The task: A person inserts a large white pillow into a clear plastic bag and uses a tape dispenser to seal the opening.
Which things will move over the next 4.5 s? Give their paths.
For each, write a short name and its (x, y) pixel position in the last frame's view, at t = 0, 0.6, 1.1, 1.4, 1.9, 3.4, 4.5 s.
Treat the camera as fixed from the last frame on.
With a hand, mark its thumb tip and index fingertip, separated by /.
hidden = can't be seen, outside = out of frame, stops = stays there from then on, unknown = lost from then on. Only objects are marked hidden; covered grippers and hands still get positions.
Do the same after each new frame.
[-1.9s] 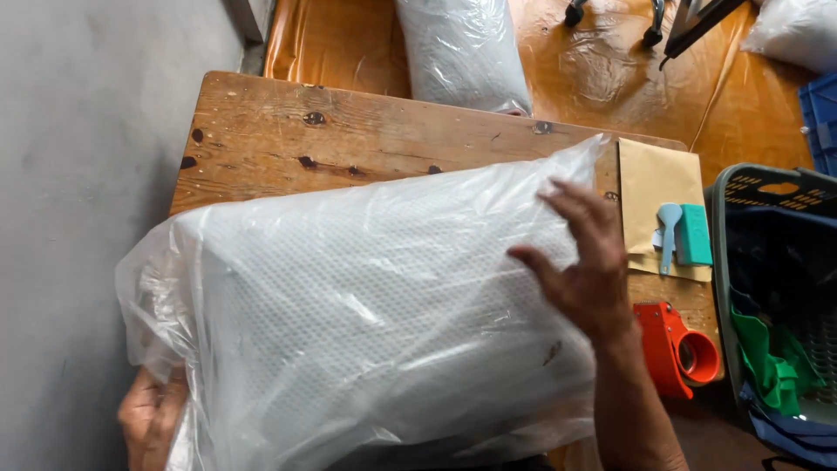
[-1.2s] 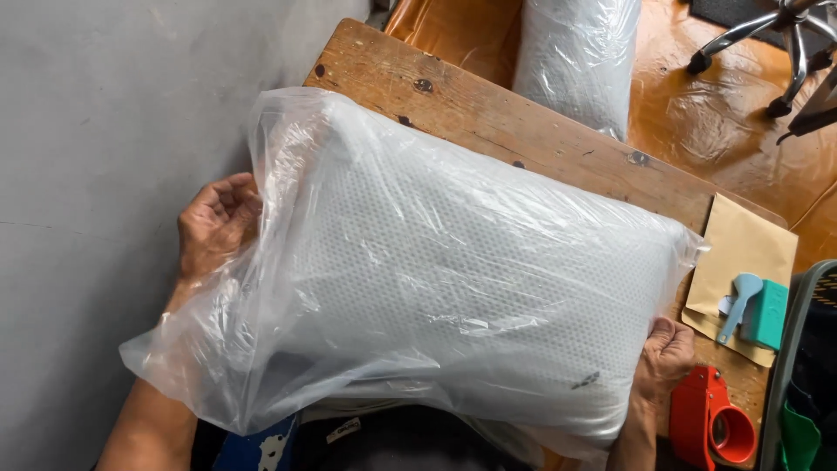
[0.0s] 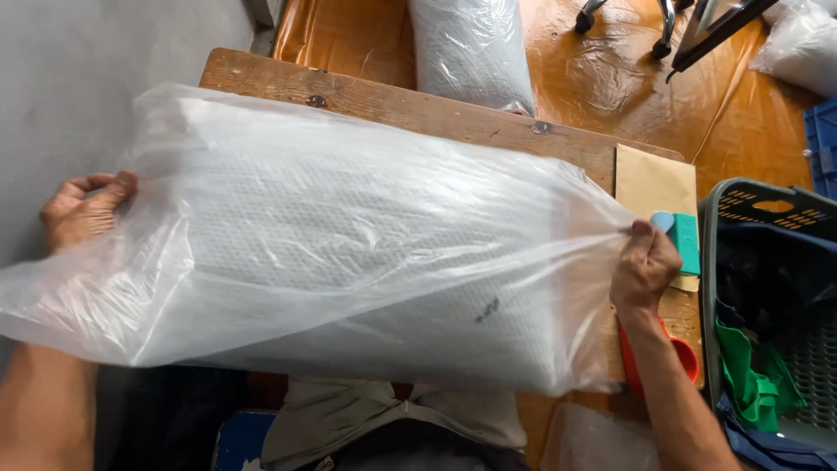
white pillow in clear plastic wrap: (366, 249) (320, 223) (308, 223) (312, 199) (267, 237) hidden (409, 205)
loose clear plastic bag: (333, 249) (369, 220) (391, 194) (415, 163) (400, 168) hidden (621, 122)
left hand: (131, 175)/(111, 184) (86, 233)/(106, 253) (90, 269)/(95, 298) (96, 279)/(104, 293) (45, 317)/(59, 326) unknown
right hand: (644, 220)/(623, 233) (569, 192)/(625, 154) (550, 215)/(554, 226) (551, 150)/(567, 169) (544, 137)/(567, 118) unknown

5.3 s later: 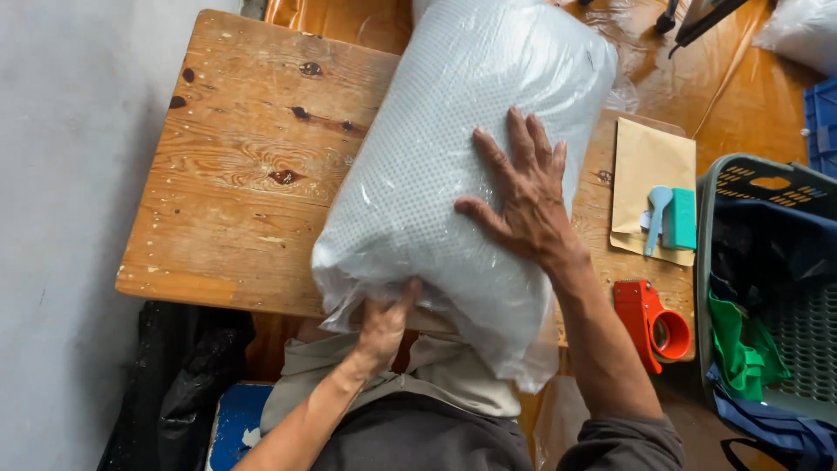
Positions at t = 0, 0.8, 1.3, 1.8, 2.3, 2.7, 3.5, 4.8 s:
white pillow in clear plastic wrap: (471, 177) (486, 138) (481, 152) (490, 147) (494, 139) (474, 153) (465, 92) (461, 130)
left hand: (420, 284)/(400, 252) (312, 277)/(330, 259) (331, 283)/(330, 276) (331, 296)/(321, 259) (409, 252)/(376, 183) (378, 283)/(357, 227) (382, 73)/(347, 48) (315, 264)/(316, 262)
right hand: (461, 205)/(479, 129) (478, 250)/(524, 193) (553, 321)/(558, 330) (597, 325)/(597, 287) (544, 259)/(588, 209) (543, 296)/(564, 250) (555, 76)/(563, 70) (561, 302)/(558, 291)

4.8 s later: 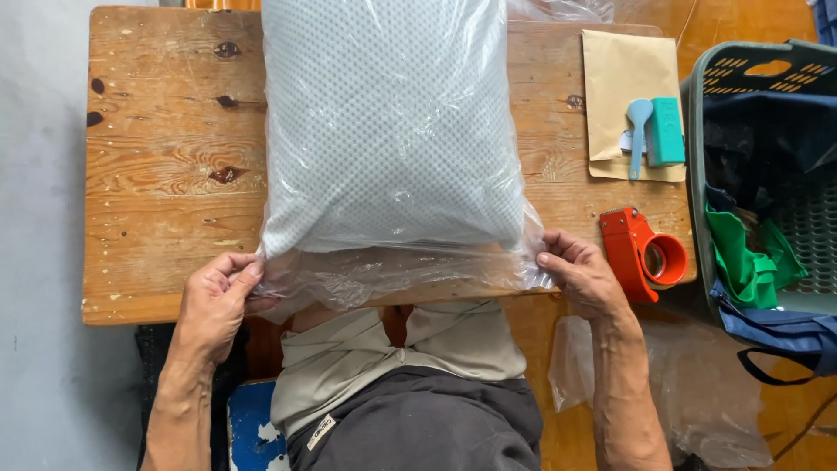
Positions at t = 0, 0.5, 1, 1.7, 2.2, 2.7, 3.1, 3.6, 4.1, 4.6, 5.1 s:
white pillow in clear plastic wrap: (388, 85) (394, 92) (391, 97) (386, 107) (387, 107) (384, 106) (383, 103) (381, 99) (386, 98) (380, 97) (378, 91)
left hand: (264, 262)/(267, 259) (281, 297)/(260, 279) (256, 301)/(261, 272) (286, 301)/(265, 277) (291, 308)/(266, 262) (380, 371)/(366, 278) (320, 286)/(333, 275) (323, 247)/(323, 247) (272, 236)/(274, 223) (286, 269)/(278, 256) (238, 229)/(259, 237)
right hand: (535, 252)/(532, 241) (517, 281)/(530, 274) (507, 305)/(511, 301) (518, 320)/(510, 313) (422, 285)/(418, 270) (425, 285)/(416, 284) (474, 279)/(466, 278) (514, 219)/(508, 228) (522, 211)/(515, 222) (527, 214)/(519, 224) (525, 206)/(520, 220)

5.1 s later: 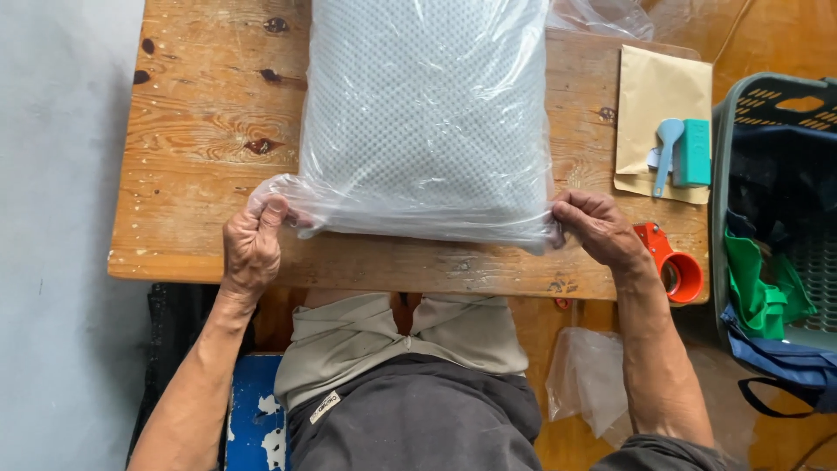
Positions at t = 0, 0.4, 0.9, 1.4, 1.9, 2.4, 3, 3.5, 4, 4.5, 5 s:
white pillow in clear plastic wrap: (429, 79) (431, 80) (436, 89) (431, 98) (434, 97) (433, 95) (433, 94) (438, 93) (446, 82) stops
left hand: (278, 197)/(297, 207) (287, 191)/(284, 192) (276, 236)/(279, 246) (275, 232)/(280, 238) (275, 229)/(277, 232) (438, 260)/(427, 225) (424, 234)/(412, 225) (425, 228)/(417, 218) (430, 224)/(430, 212) (435, 223)/(470, 179) (433, 225)/(463, 178)
right hand: (555, 207)/(548, 221) (556, 205)/(547, 212) (568, 234)/(561, 249) (491, 253)/(507, 219) (465, 233)/(472, 233) (472, 232)/(476, 244) (487, 210)/(489, 216) (489, 227)/(504, 232) (491, 212)/(501, 207) (497, 208)/(504, 211) (493, 128)/(516, 52)

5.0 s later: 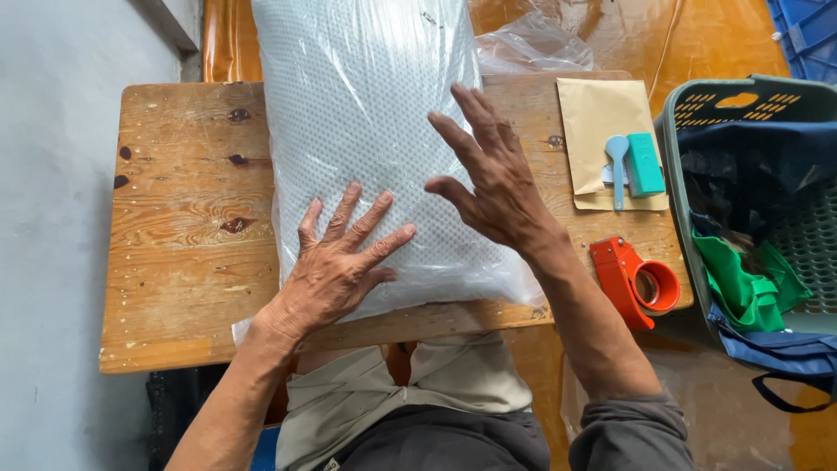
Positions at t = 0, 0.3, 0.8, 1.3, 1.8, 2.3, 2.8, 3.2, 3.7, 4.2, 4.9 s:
white pillow in clear plastic wrap: (386, 147) (379, 133) (383, 139) (389, 142) (372, 128) (366, 160) (376, 164) (381, 165) (381, 167) stops
left hand: (394, 277)/(411, 231) (392, 278)/(408, 229) (394, 275)/(405, 225) (391, 271)/(399, 227) (388, 271)/(400, 228) (389, 264)/(398, 221) (354, 256)/(363, 217) (308, 336)/(289, 309) (226, 296)/(215, 287) (434, 285)/(436, 233) (431, 282)/(434, 233)
right hand: (425, 185)/(432, 117) (434, 107)/(451, 82) outside outside (187, 33)/outside (364, 290)/(360, 215) (417, 288)/(416, 234) (417, 284)/(418, 231) (422, 284)/(426, 225) (492, 260)/(508, 193) (515, 298)/(534, 284)

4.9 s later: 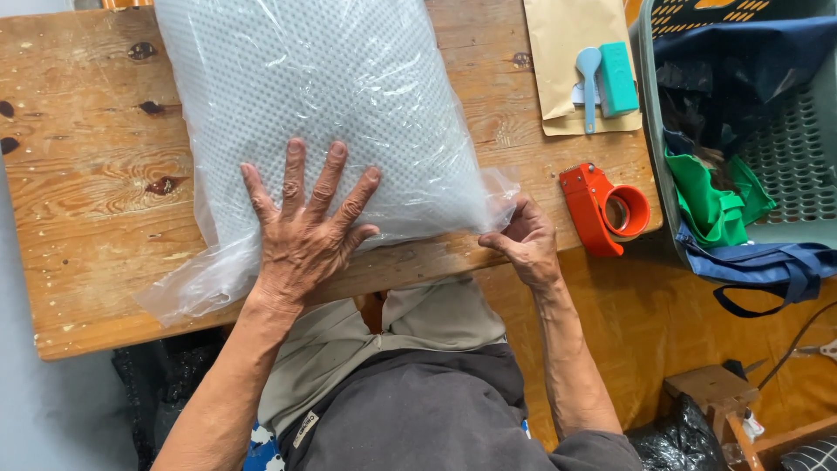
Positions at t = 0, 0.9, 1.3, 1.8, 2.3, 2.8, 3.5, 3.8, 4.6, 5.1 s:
white pillow in clear plastic wrap: (320, 98) (317, 98) (317, 101) (320, 99) (321, 103) (328, 138) stops
red tape dispenser: (603, 209) (603, 209) (603, 209) (602, 201) (569, 251) (464, 342) (458, 325) (452, 324) (442, 324) (450, 322)
left hand: (382, 230)/(380, 173) (380, 232)/(375, 174) (379, 230)/(375, 172) (362, 192)/(360, 156) (356, 191)/(346, 160) (396, 288)/(400, 262) (425, 337)/(419, 297) (433, 329)/(426, 303) (404, 301)/(414, 313) (432, 332)/(423, 299)
right hand: (480, 237)/(499, 221) (496, 231)/(517, 205) (493, 208)/(485, 196) (545, 200)/(582, 197) (549, 265)/(578, 266) (449, 353)/(463, 341) (460, 317)/(450, 310) (434, 344)/(442, 309) (419, 363)/(433, 329) (434, 344)/(435, 314)

